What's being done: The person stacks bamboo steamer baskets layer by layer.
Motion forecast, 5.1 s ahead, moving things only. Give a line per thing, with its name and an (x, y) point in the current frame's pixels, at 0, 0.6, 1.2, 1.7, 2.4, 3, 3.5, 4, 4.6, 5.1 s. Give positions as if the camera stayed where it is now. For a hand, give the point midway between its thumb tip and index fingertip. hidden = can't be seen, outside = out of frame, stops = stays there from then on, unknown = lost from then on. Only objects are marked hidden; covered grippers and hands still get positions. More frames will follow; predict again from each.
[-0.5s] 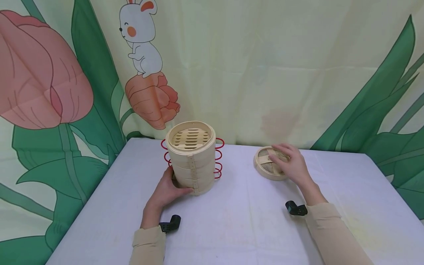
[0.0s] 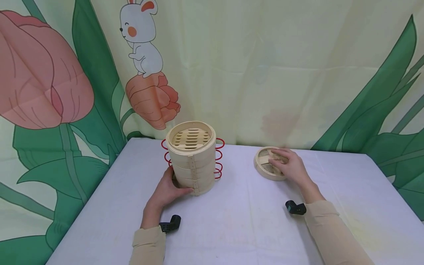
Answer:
round bamboo steamer lid: (272, 163) (273, 163) (272, 163) (273, 162) (270, 154) (264, 146) (259, 138) (248, 129) (226, 122) (201, 124)
right hand: (274, 156) (274, 160) (275, 160) (276, 159) (274, 150) (268, 141) (263, 134) (252, 124) (229, 115) (204, 118)

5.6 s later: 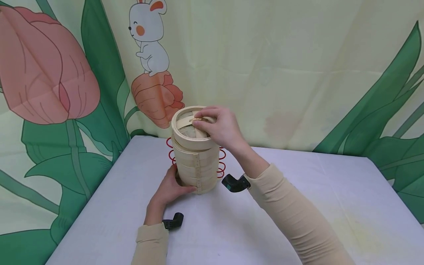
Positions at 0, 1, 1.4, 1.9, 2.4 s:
left hand: (192, 175) (191, 175) (192, 175) (190, 173) (183, 170)
right hand: (195, 121) (191, 124) (192, 123) (204, 115) (223, 116)

